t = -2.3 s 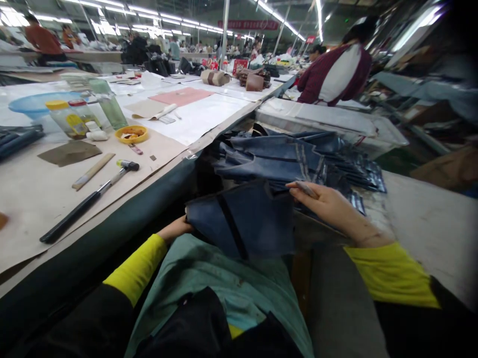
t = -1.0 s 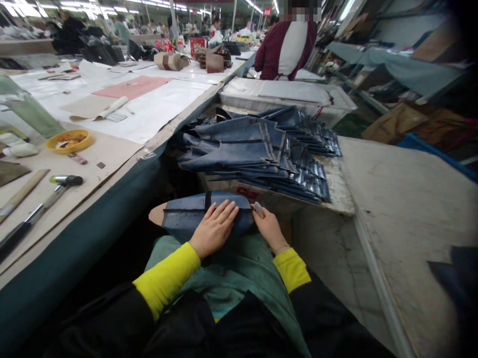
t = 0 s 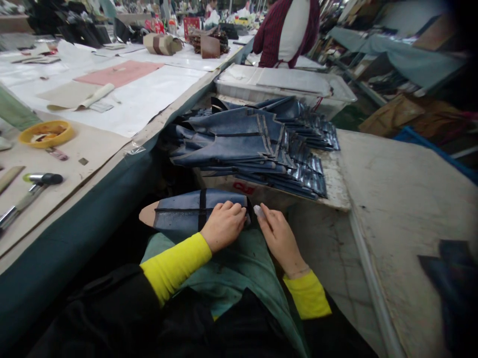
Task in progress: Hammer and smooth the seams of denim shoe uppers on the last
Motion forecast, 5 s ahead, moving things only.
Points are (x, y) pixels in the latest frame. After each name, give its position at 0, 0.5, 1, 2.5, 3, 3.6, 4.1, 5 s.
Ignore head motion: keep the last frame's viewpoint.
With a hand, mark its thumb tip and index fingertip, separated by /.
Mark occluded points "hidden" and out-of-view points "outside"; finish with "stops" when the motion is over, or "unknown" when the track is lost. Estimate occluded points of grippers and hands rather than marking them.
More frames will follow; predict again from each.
blue denim shoe upper: (202, 211) (198, 210) (197, 208) (196, 219) (195, 217) (197, 221) (198, 221) (195, 224)
small gray smoothing tool: (259, 212) (242, 212) (219, 211) (203, 213) (198, 207) (204, 214) (207, 212) (197, 209)
left hand: (246, 220)/(247, 212) (229, 224)/(236, 214) (211, 224)/(217, 214) (192, 223)/(198, 218) (192, 223)/(198, 215) (192, 226)/(200, 212) (196, 224)/(204, 214) (187, 228)/(193, 214)
right hand: (261, 220)/(259, 205) (247, 220)/(239, 210) (223, 221)/(217, 210) (207, 215)/(201, 213) (204, 212)/(195, 209) (210, 224)/(199, 215) (215, 218)/(207, 210) (203, 217)/(193, 209)

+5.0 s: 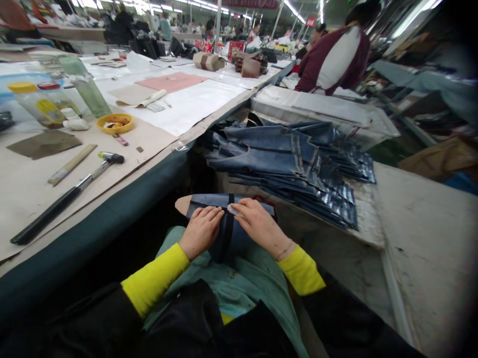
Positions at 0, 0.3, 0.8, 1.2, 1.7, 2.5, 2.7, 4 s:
black-handled hammer: (74, 193) (74, 193) (74, 193) (74, 193) (74, 193) (74, 193) (74, 193) (146, 208)
small gray smoothing tool: (232, 209) (223, 210) (204, 205) (190, 203) (227, 212) (208, 207) (215, 210) (249, 230)
left hand: (220, 224)/(227, 213) (212, 221)/(218, 210) (197, 215)/(202, 206) (189, 215)/(189, 201) (192, 215)/(196, 205) (203, 213)/(208, 209) (202, 216)/(209, 209) (132, 223)/(133, 232)
right hand: (237, 217)/(229, 208) (226, 215)/(220, 209) (207, 210)/(201, 206) (194, 207)/(189, 206) (230, 216)/(223, 214) (210, 212)/(209, 211) (218, 214)/(215, 213) (254, 236)/(247, 222)

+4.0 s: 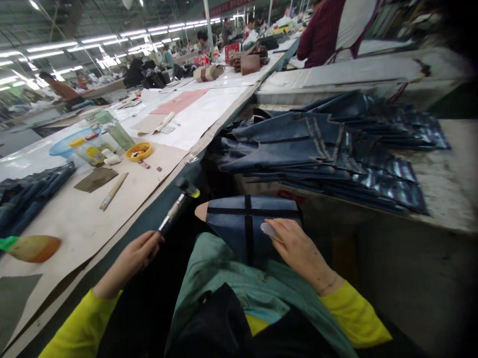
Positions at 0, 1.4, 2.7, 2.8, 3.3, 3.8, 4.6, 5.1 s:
black-handled hammer: (167, 221) (185, 225) (223, 225) (226, 225) (234, 215) (271, 218) (248, 218) (226, 213)
small gray smoothing tool: (268, 230) (269, 229) (273, 232) (274, 236) (274, 235) (287, 237) (283, 233) (282, 231)
left hand: (158, 235)/(161, 243) (180, 246)/(182, 243) unknown
right hand: (274, 236)/(264, 222) (278, 237)/(266, 222) (282, 240)/(270, 224) (283, 241)/(271, 224) (285, 243)/(272, 225) (293, 240)/(282, 223) (292, 239)/(281, 222) (291, 237)/(281, 221)

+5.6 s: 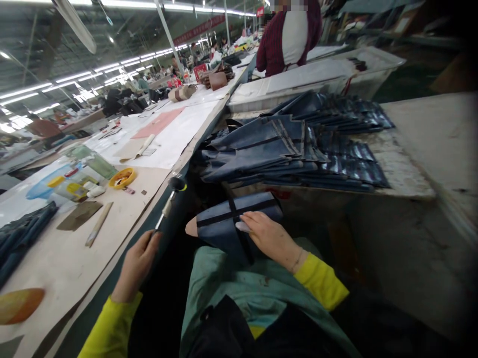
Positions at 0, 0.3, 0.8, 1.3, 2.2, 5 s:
black-handled hammer: (162, 217) (90, 243) (84, 264) stops
small gray smoothing tool: (242, 226) (233, 226) (230, 227) (227, 230) (240, 230) (370, 198)
left hand: (159, 237)/(160, 238) (96, 254)/(89, 258) (192, 235)/(196, 225) (205, 235)/(206, 223) (228, 222)/(235, 213) (259, 169)/(257, 160)
right hand: (250, 228)/(241, 218) (234, 229)/(232, 219) (235, 229)/(234, 226) (233, 230)/(232, 226) (249, 225)/(238, 216) (360, 194)/(347, 195)

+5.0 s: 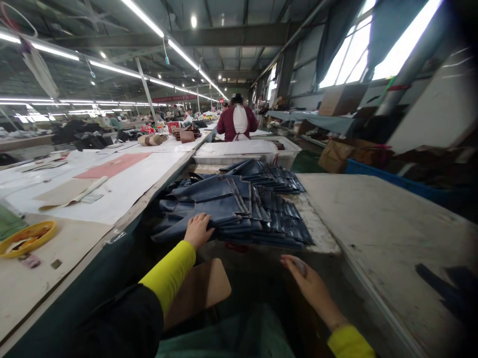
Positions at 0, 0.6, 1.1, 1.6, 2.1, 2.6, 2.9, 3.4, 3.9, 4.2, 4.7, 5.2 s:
blue denim shoe upper: (211, 201) (208, 199) (181, 192) (129, 178) (63, 244) (114, 286) (177, 298) (181, 313) (178, 319) (178, 320) (178, 310) (176, 312)
small gray smoothing tool: (300, 266) (226, 213) (229, 209) (212, 205) (188, 174) (135, 220) (214, 237) (229, 247) (234, 271) (233, 272) (235, 275) (238, 278)
left hand: (212, 228)/(211, 217) (191, 203)/(190, 209) unknown
right hand: (292, 261)/(284, 260) (227, 215)/(230, 213) (227, 211)/(231, 211) (203, 204)/(199, 212) (165, 191)/(174, 189) (128, 231)/(145, 234) (204, 247)/(213, 251) (220, 253)/(221, 253) (225, 278)/(223, 275) (225, 280)/(228, 287) (229, 284)/(231, 288) (230, 287)/(229, 287)

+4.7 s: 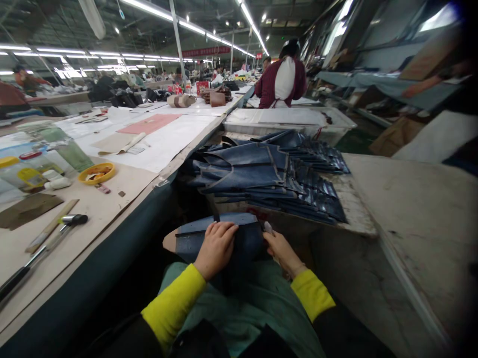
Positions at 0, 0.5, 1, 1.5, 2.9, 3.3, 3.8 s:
small gray smoothing tool: (268, 229) (270, 231) (270, 233) (265, 225) (222, 236) (221, 235) (221, 232)
left hand: (232, 238)/(239, 227) (240, 242)/(248, 227) (251, 238)/(256, 229) (259, 238)/(258, 234) (212, 248)/(214, 233) (208, 252)/(211, 236) (204, 248)/(206, 238)
right hand: (261, 234)/(262, 237) (263, 236)/(261, 236) (262, 234)/(264, 241) (268, 232)/(265, 219) (227, 243)/(219, 234) (225, 240)/(219, 235) (224, 235)/(219, 233)

